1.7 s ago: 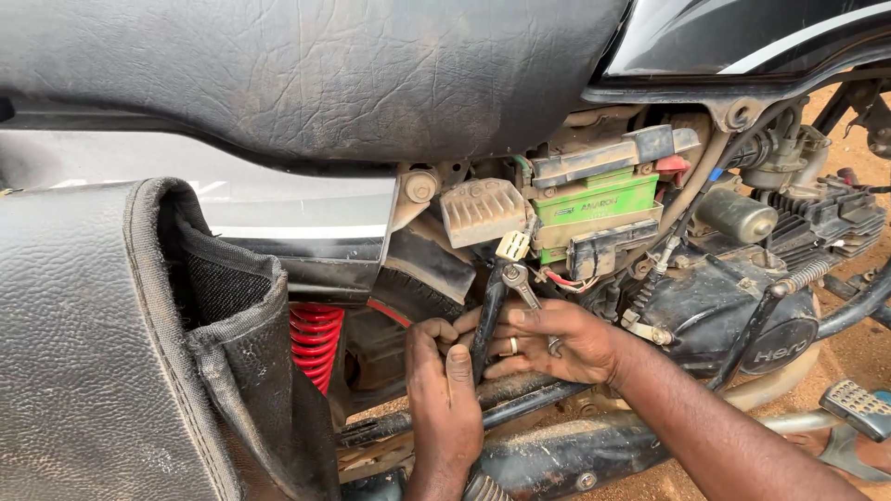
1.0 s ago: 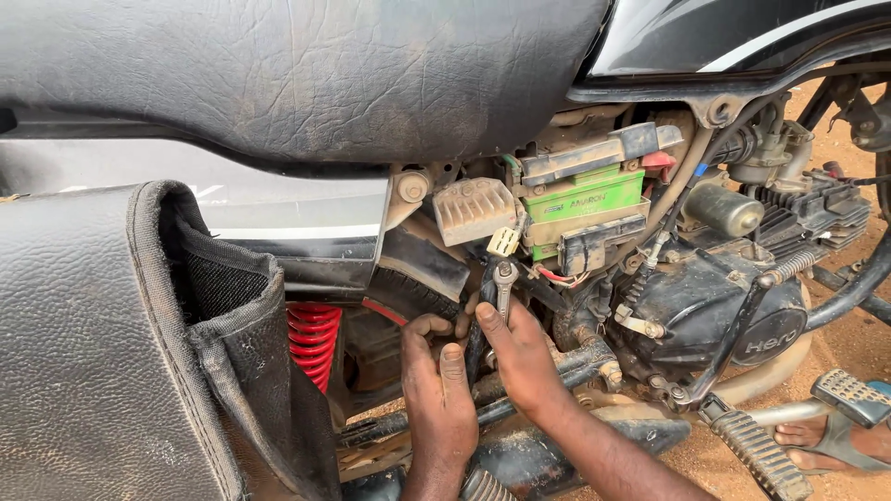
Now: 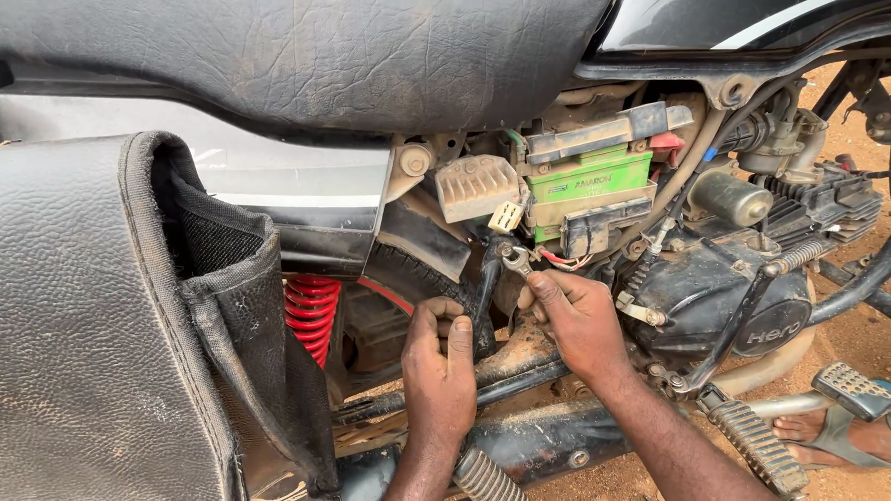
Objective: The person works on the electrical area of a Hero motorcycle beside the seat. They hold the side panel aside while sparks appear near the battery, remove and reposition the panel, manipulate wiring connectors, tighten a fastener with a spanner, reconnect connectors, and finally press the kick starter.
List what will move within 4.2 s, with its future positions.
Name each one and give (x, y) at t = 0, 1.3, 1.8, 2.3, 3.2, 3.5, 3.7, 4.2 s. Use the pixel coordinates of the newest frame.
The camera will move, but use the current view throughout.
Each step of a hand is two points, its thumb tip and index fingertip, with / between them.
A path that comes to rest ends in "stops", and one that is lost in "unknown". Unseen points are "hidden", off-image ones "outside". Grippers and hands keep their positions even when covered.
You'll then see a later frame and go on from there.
steel combination spanner: (535, 283) (539, 290) (529, 290) (523, 287) (528, 290) (504, 284) (502, 284) (553, 291)
left hand: (463, 320)/(459, 312) (470, 324)/(467, 319) (467, 322)/(464, 317) (467, 322)/(464, 317) (441, 326)/(443, 322) (431, 320)/(439, 309) (431, 320)/(439, 310) (461, 319)/(460, 318)
right hand: (536, 280)/(524, 308) (551, 290)/(538, 291) (536, 298)/(530, 288) (532, 291)/(523, 286) (503, 288)/(466, 300) (473, 285)/(470, 319) (485, 275)/(482, 309) (546, 306)/(538, 304)

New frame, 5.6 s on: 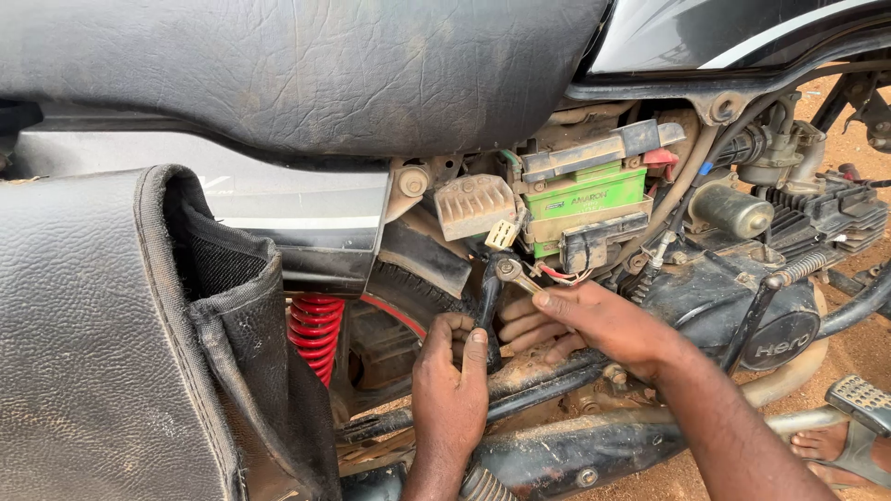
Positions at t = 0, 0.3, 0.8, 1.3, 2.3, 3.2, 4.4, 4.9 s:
steel combination spanner: (537, 292) (557, 292) (513, 300) (535, 301) (539, 291) (534, 284) (517, 295) (513, 304)
left hand: (477, 330)/(474, 330) (474, 320)/(474, 320) (475, 320)/(455, 300) (488, 314)/(483, 311) (497, 327)/(489, 317) (473, 321)/(481, 334) (446, 327)/(444, 311) (460, 324)/(460, 322)
right hand: (542, 283)/(523, 309) (540, 302)/(495, 313) (477, 295)/(479, 316) (529, 303)/(523, 320) (549, 292)/(538, 313) (535, 290)/(533, 318) (482, 292)/(490, 321) (513, 308)/(510, 314)

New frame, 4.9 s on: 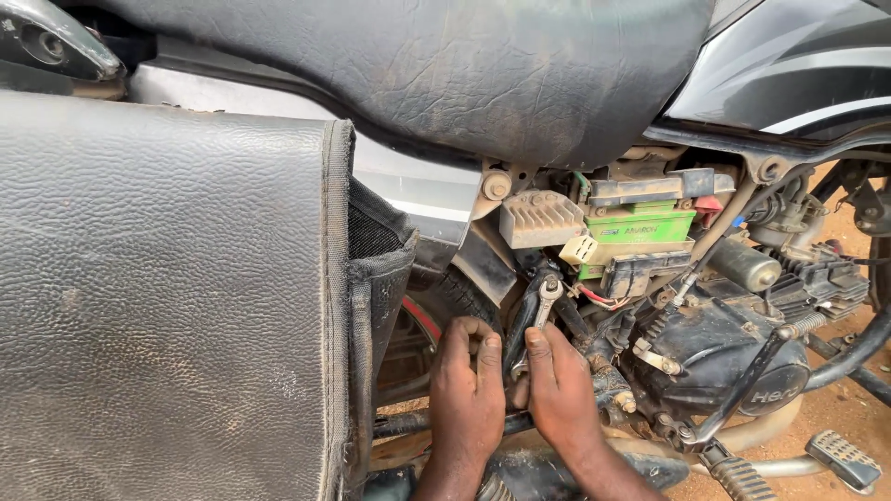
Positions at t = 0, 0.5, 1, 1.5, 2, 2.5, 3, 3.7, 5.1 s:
steel combination spanner: (539, 323) (572, 314) (583, 264) (575, 262) (595, 246) (588, 248) (581, 249) (580, 319) (584, 241)
left hand: (492, 334)/(489, 332) (506, 338)/(503, 336) (522, 342)/(500, 325) (527, 345)/(499, 327) (528, 343)/(503, 328) (527, 346)/(507, 337) (527, 350)/(510, 345) (523, 351)/(504, 337) (507, 338)/(510, 344)
right hand: (541, 327)/(532, 333) (590, 326)/(579, 314) (617, 259)/(593, 229) (589, 254)/(588, 219) (604, 264)/(621, 227) (600, 269)/(591, 233) (596, 255)/(593, 225) (573, 329)/(604, 347) (615, 258)/(598, 242)

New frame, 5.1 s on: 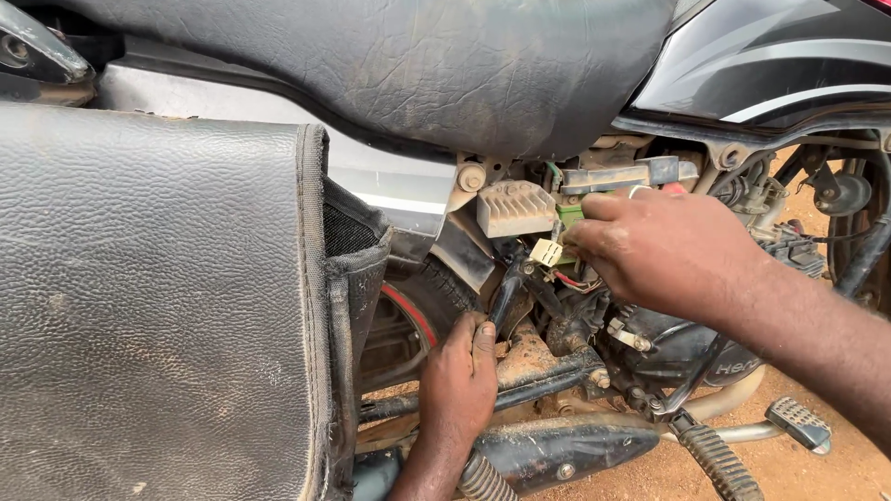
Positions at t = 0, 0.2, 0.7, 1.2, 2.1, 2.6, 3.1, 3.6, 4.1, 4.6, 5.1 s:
steel combination spanner: (557, 232) (555, 235) (550, 240) (545, 245) (524, 312) (586, 280) (548, 242) (569, 261) (567, 291) (572, 326) (549, 246)
left hand: (486, 328)/(489, 333) (488, 326)/(491, 334) (489, 329)/(490, 335) (492, 330)/(490, 329) (480, 329)/(478, 328) (478, 329)/(478, 324) (483, 328)/(483, 323) (486, 331)/(483, 326) (486, 337)/(482, 332) (472, 329)/(479, 327) (507, 341)/(489, 344)
right hand: (586, 249)/(571, 233) (571, 245)/(580, 233) (568, 253)/(570, 225) (569, 253)/(579, 229) (523, 322)/(508, 367) (613, 287)/(611, 267) (589, 252)/(581, 243) (588, 269)/(596, 251) (573, 304)/(581, 313) (582, 348)/(569, 358) (588, 266)/(572, 244)

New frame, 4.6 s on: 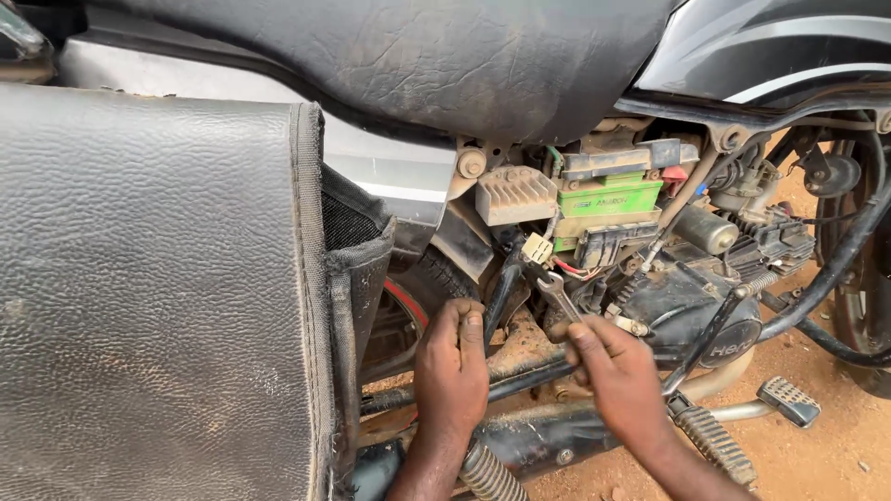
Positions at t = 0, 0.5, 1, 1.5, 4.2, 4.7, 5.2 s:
steel combination spanner: (569, 309) (547, 229) (540, 235) (537, 237) (622, 358) (591, 262) (593, 245)
left hand: (470, 316)/(476, 314) (505, 327)/(486, 331) (506, 323)/(486, 320) (505, 327)/(485, 318) (513, 316)/(495, 326) (510, 322)/(497, 331) (507, 325)/(496, 336)
right hand: (580, 331)/(567, 342) (588, 248)/(570, 226) (585, 249)/(577, 227) (579, 239)/(570, 218) (650, 391)/(633, 373) (620, 269)/(609, 256) (613, 241)/(612, 234)

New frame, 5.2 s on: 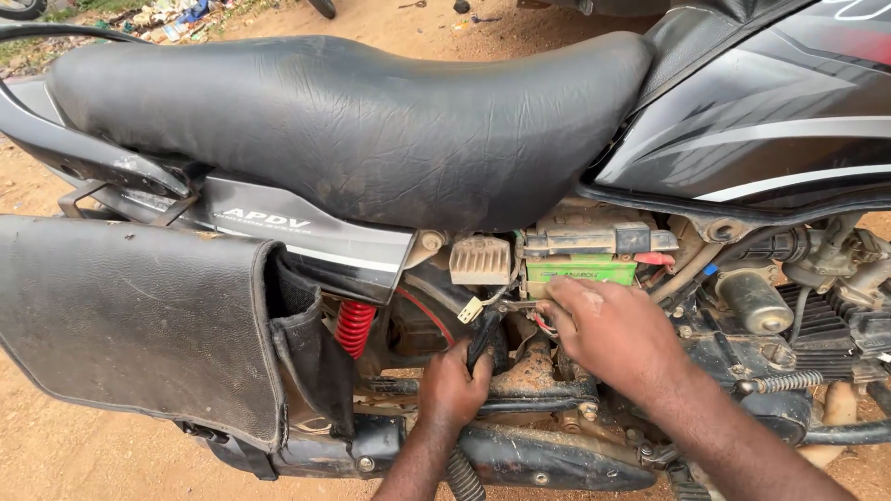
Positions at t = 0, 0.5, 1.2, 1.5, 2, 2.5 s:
steel combination spanner: (529, 303) (527, 323) (527, 324) (523, 327) (512, 333) (502, 333)
right hand: (544, 303)/(554, 294) (548, 339)/(556, 326) (538, 335)/(541, 352) (534, 339)/(533, 363) (518, 346)/(510, 371) (506, 347)/(489, 363)

